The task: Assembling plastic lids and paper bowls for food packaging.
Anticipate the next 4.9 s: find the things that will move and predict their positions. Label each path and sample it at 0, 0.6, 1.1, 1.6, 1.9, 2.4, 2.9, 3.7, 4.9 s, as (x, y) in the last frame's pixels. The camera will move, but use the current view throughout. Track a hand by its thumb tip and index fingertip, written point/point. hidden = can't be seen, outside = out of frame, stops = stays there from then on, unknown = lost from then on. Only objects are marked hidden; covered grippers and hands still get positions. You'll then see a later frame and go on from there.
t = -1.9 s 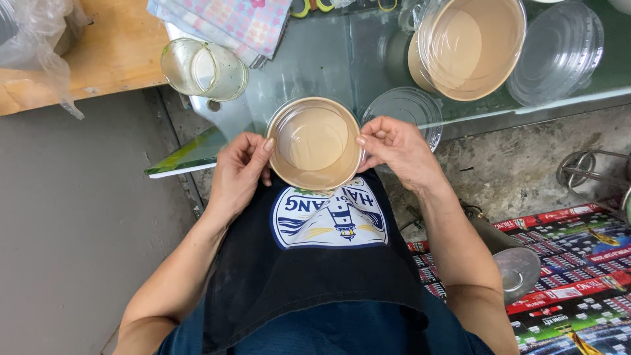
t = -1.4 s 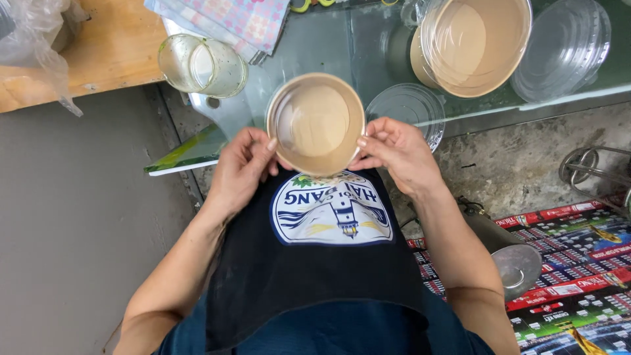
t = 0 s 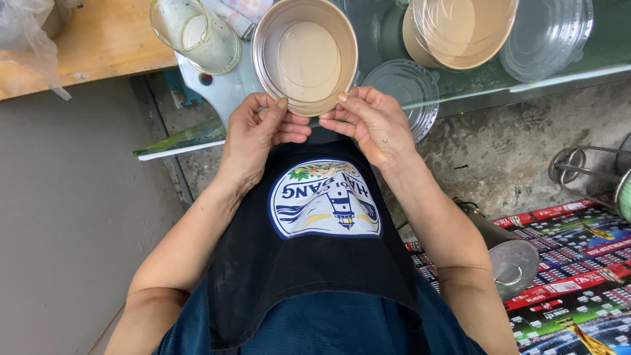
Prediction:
brown paper bowl: (305, 58) (289, 45) (299, 43) (303, 45) (308, 59) (302, 67) (299, 93) (304, 116) (308, 122)
clear plastic lid: (305, 55) (289, 42) (301, 43) (307, 45) (308, 58) (302, 66) (298, 91) (304, 115) (308, 121)
left hand: (280, 99)/(283, 105) (275, 89)/(281, 96) (286, 95)/(293, 102) (273, 88)/(249, 64) (265, 94)/(243, 55) (263, 96)/(252, 63) (253, 93)/(251, 74) (265, 95)/(268, 81) (276, 85)/(280, 75)
right hand: (346, 95)/(345, 95) (341, 90)/(342, 96) (364, 57)/(351, 61) (355, 59)/(354, 50) (362, 52)/(357, 36) (350, 65)/(351, 56) (345, 99)/(344, 80) (342, 92)/(339, 82) (322, 78)/(324, 77)

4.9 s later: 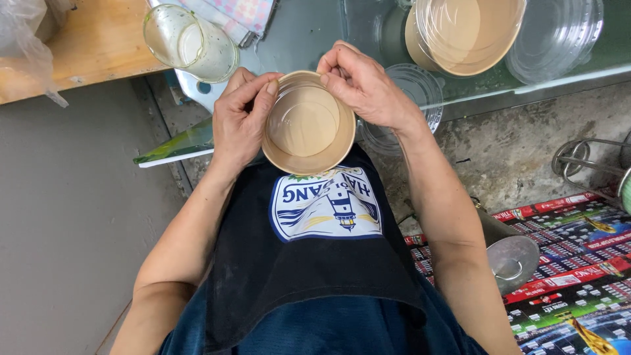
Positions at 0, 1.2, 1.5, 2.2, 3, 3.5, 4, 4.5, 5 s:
brown paper bowl: (308, 123) (309, 130) (309, 132) (312, 132) (318, 97) (293, 57) stops
clear plastic lid: (308, 122) (308, 129) (308, 132) (311, 134) (324, 101) (268, 184) (351, 213) (341, 233) (283, 97)
scissors with lime-green handles: hidden hidden hidden hidden hidden outside outside (391, 37) (453, 53)
left hand: (275, 85)/(279, 75) (280, 88)/(281, 83) (289, 99)/(286, 85) (295, 94)/(295, 87) (281, 93)/(277, 82) (219, 119)/(262, 115) (305, 264)/(374, 159) (306, 290)/(386, 201) (172, 82)/(305, 45)
right hand: (322, 78)/(324, 76) (311, 87)/(318, 77) (312, 95)/(315, 83) (314, 90)/(320, 84) (385, 47)/(368, 43) outside (351, 19)/outside (394, 71)/(411, 57) (461, 103)/(422, 89)

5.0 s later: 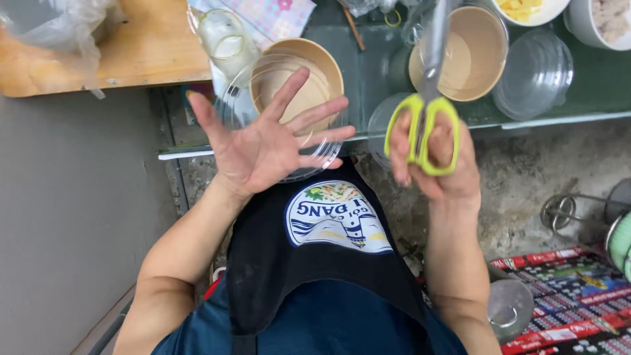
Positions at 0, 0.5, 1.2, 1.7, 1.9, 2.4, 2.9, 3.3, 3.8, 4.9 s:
brown paper bowl: (297, 85) (297, 85) (297, 85) (297, 85) (297, 85) (297, 85) (297, 85) (297, 85) (297, 85) (309, 112)
clear plastic lid: (280, 118) (256, 116) (264, 106) (266, 107) (267, 109) (260, 93) (303, 97) (301, 98) (285, 98) (309, 108)
scissors with lime-green handles: (430, 94) (372, 134) (369, 153) (367, 155) (366, 155) (380, 159) (360, 177) (359, 177) (379, 102) (354, 47)
left hand: (182, 96)/(304, 76) (163, 91)/(287, 66) (184, 59)/(304, 79) (208, 70)/(305, 77) (210, 74)/(306, 79) (196, 79)/(294, 64) (301, 158)/(291, 66) (301, 156)/(291, 67) (312, 155)/(274, 66) (293, 119)/(269, 83)
right hand: (436, 136)/(405, 123) (376, 171)/(380, 145) (378, 177)/(386, 172) (377, 174)/(383, 167) (378, 172)/(378, 168) (382, 191)/(385, 174) (369, 211)/(369, 202) (366, 200)/(368, 196) (377, 137)/(385, 127) (337, 90)/(340, 72)

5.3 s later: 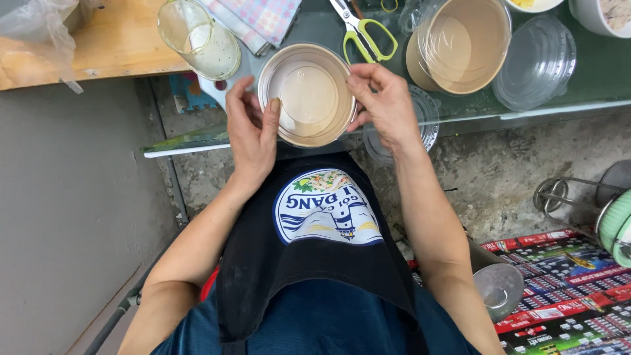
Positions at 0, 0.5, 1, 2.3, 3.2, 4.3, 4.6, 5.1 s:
brown paper bowl: (308, 97) (311, 72) (314, 60) (308, 121) (306, 134) (320, 138) stops
clear plastic lid: (307, 94) (307, 85) (310, 62) (305, 125) (312, 137) (319, 142) stops
left hand: (275, 100)/(253, 83) (270, 101)/(271, 108) (283, 97)/(258, 56) (270, 104)/(270, 86) (284, 114)/(285, 98) (274, 129)/(272, 132) (273, 129)/(272, 136) (275, 137)/(277, 141)
right hand: (350, 79)/(347, 71) (349, 108)/(350, 105) (357, 69)/(358, 51) (345, 103)/(342, 106) (327, 99)/(331, 89) (352, 108)/(352, 111) (356, 120)/(356, 121) (361, 125)/(359, 128)

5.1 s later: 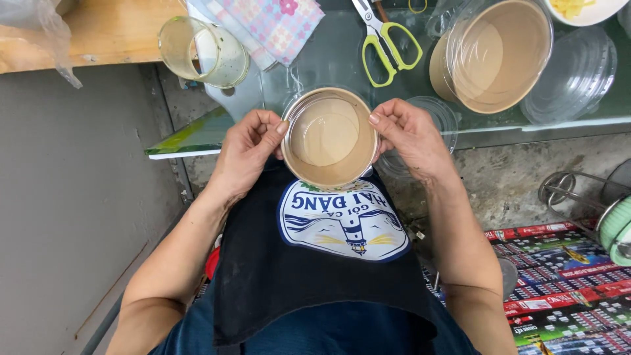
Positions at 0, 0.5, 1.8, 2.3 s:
brown paper bowl: (329, 139) (325, 128) (324, 64) (323, 59)
clear plastic lid: (329, 138) (325, 127) (325, 61) (323, 58)
left hand: (282, 126)/(284, 130) (281, 151)/(283, 151) (294, 100)/(297, 105) (296, 99)/(303, 109)
right hand: (374, 118)/(371, 121) (374, 136)/(368, 139) (361, 105)/(358, 105) (359, 107)/(357, 106)

